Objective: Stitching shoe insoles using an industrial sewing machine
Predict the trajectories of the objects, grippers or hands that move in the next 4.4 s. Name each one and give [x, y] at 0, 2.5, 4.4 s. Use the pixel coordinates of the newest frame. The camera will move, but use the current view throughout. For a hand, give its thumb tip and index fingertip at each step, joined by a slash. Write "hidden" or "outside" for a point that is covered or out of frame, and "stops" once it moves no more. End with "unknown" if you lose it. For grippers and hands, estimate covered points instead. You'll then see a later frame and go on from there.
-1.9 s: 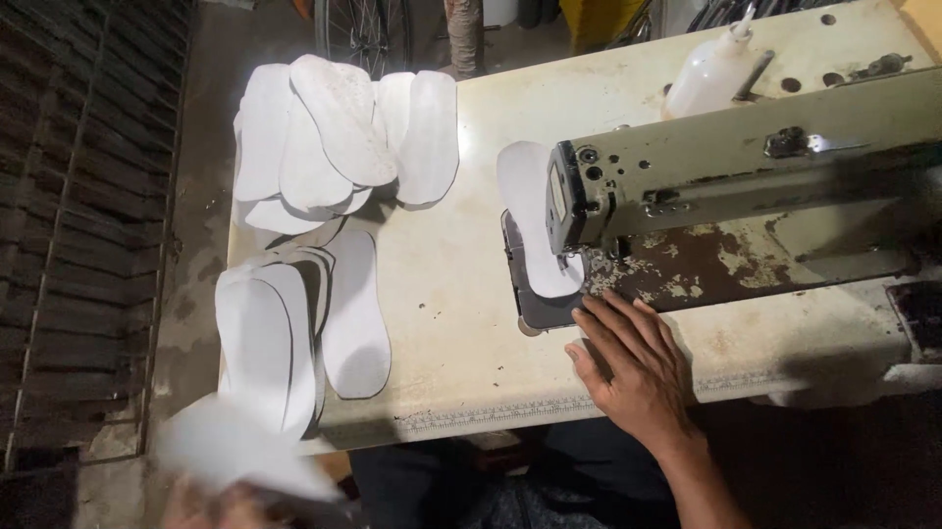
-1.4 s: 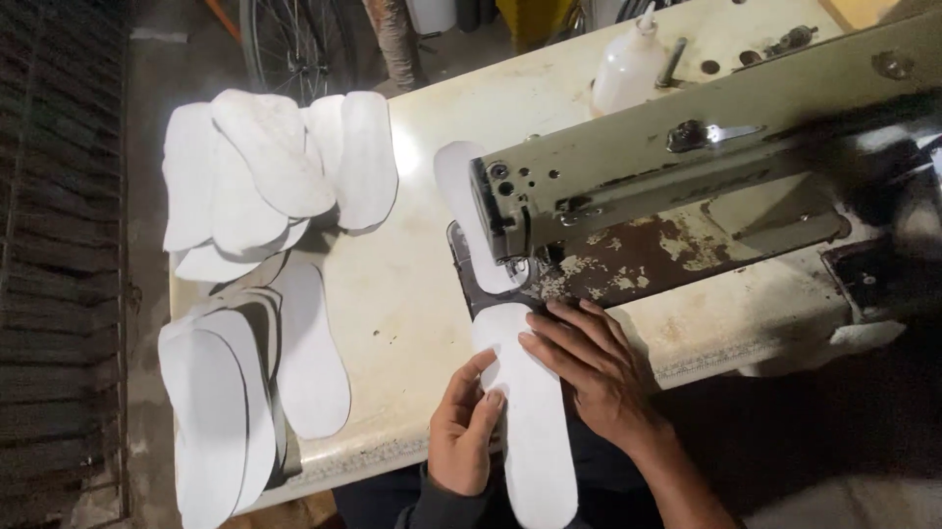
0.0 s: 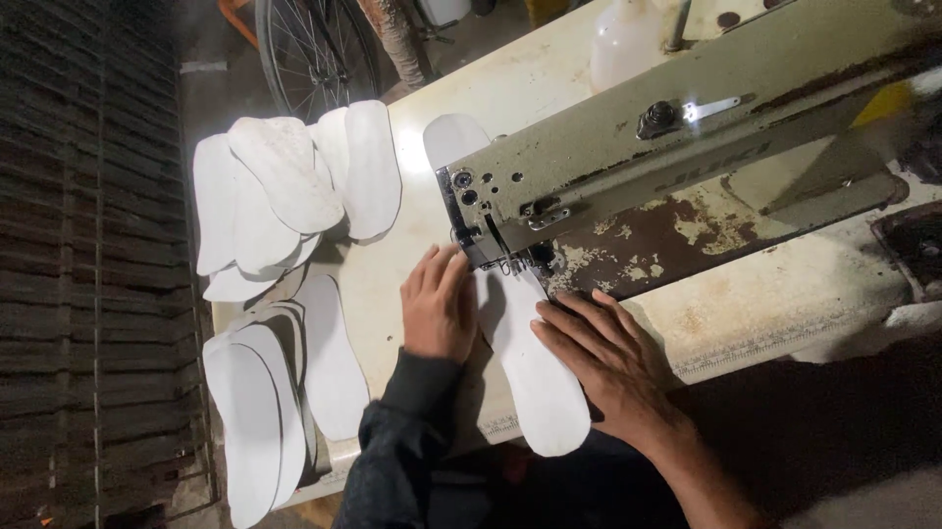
white shoe insole: [453, 162] [238, 417] [238, 417]
white shoe insole: [530, 353] [443, 306] [474, 268]
right hand: [574, 379]/[536, 324] [541, 356]/[515, 336] [541, 353]/[533, 316]

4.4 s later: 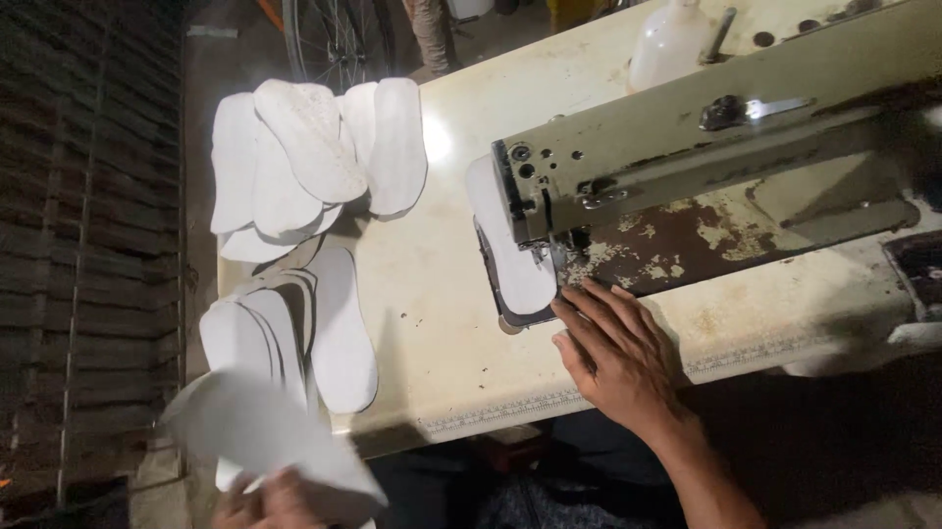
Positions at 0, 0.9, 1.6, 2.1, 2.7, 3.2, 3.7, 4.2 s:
white shoe insole: [509, 242] [505, 196] [505, 196] [505, 196] [496, 140] [479, 141] stops
white shoe insole: [272, 441] [560, 391] [561, 365] [560, 350] [560, 336] [551, 320] [543, 309] [539, 295]
left hand: [291, 462]/[248, 478] [532, 400]/[532, 375] [532, 372]/[534, 348] [529, 356]/[523, 319] [482, 254]/[479, 216] [444, 220]/[440, 170] [443, 188]/[456, 179] [457, 182]/[447, 191]
right hand: [558, 338]/[554, 301] [583, 343]/[559, 320] [588, 352]/[571, 310] [590, 350]/[568, 310] [591, 336]/[569, 307] [578, 353]/[564, 302] [596, 365]/[566, 302] [588, 346]/[561, 304]

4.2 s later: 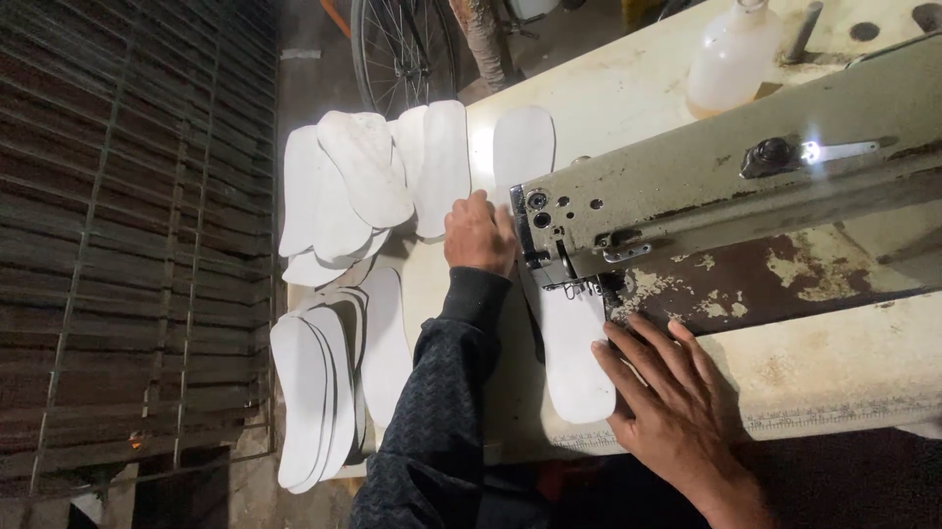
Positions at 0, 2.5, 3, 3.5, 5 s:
white shoe insole: [523, 165] [359, 170] stops
white shoe insole: [574, 338] [522, 273] [525, 254] stops
white insole with brown streak: hidden hidden hidden [286, 482] [595, 409]
right hand: [629, 393]/[598, 348] [591, 376]/[576, 351] [595, 376]/[583, 350] [594, 381]/[588, 358] [619, 402]/[598, 351]

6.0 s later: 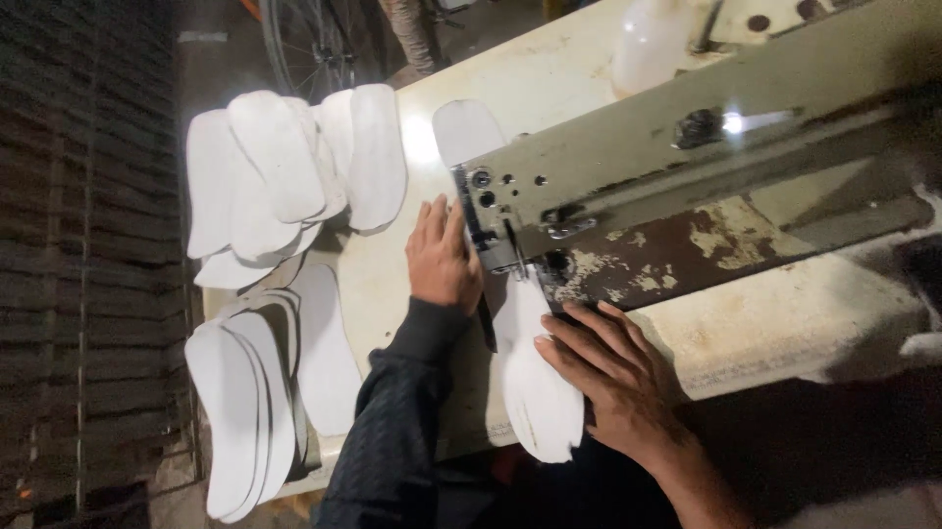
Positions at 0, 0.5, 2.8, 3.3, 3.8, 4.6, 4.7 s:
white shoe insole: [468, 154] [467, 156] [277, 163] stops
white insole with brown streak: [536, 364] [502, 350] [417, 312] [412, 304] [432, 294] [454, 240] [454, 240]
white shoe insole: hidden hidden hidden hidden outside [513, 440] [517, 438]
left hand: [470, 252]/[460, 202] [467, 212]/[450, 209] unknown
right hand: [574, 376]/[538, 342] [571, 371]/[533, 341] [559, 351]/[531, 333] [543, 350]/[528, 331] [544, 355]/[533, 327] [545, 371]/[527, 340] [552, 371]/[529, 346]

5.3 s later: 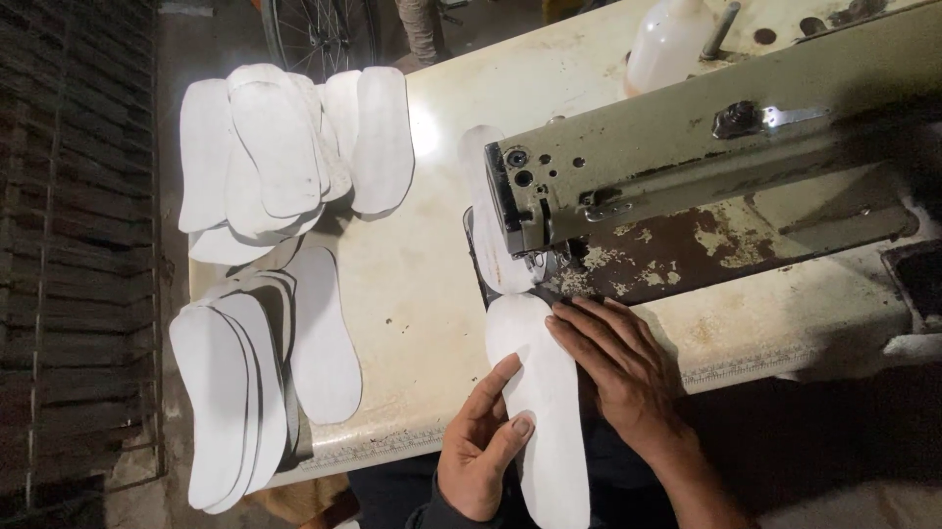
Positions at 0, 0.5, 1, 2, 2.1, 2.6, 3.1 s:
white insole with brown streak: [489, 213] [489, 213] [489, 213] [489, 213] [489, 213] [457, 132] [347, 180]
white shoe insole: [542, 408] [548, 391] [547, 373] [539, 343] [538, 339] [538, 330] [527, 312]
left hand: [527, 420]/[514, 361] [534, 400]/[518, 344] [535, 384]/[517, 329] [461, 294]/[458, 270] [453, 253]/[452, 221] [453, 209]/[438, 171] [335, 272]/[307, 236]
right hand: [580, 348]/[548, 321] [587, 342]/[558, 314] [587, 344]/[559, 314] [587, 352]/[543, 336] [581, 354]/[543, 337] [595, 362]/[544, 336] [588, 362]/[544, 334]

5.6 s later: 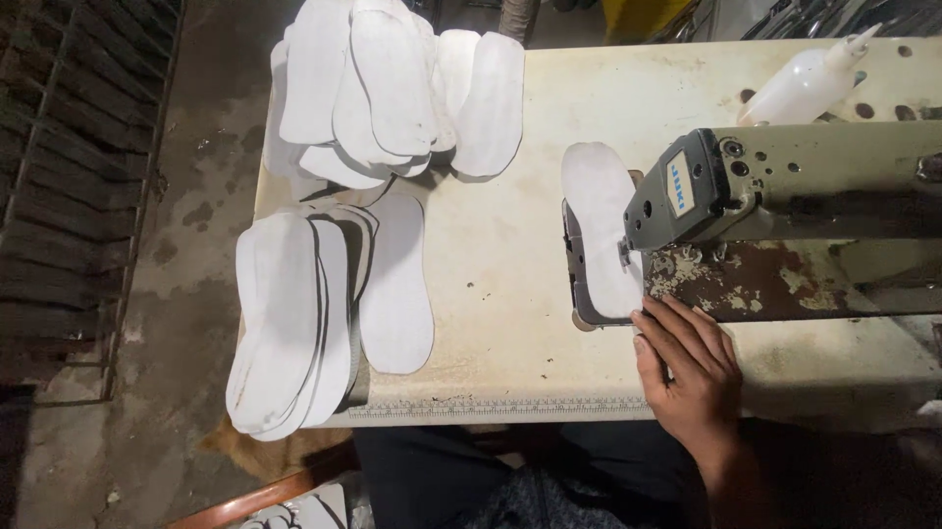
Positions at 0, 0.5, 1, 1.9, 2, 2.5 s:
white shoe insole: [602, 231] [625, 194] stops
white shoe insole: hidden hidden [454, 393] [642, 386] [642, 382] [641, 362]
right hand: [640, 338]/[633, 316] [646, 344]/[642, 319] [654, 351]/[655, 322] [686, 363]/[667, 324] [684, 365]/[667, 323] [677, 360]/[655, 330]

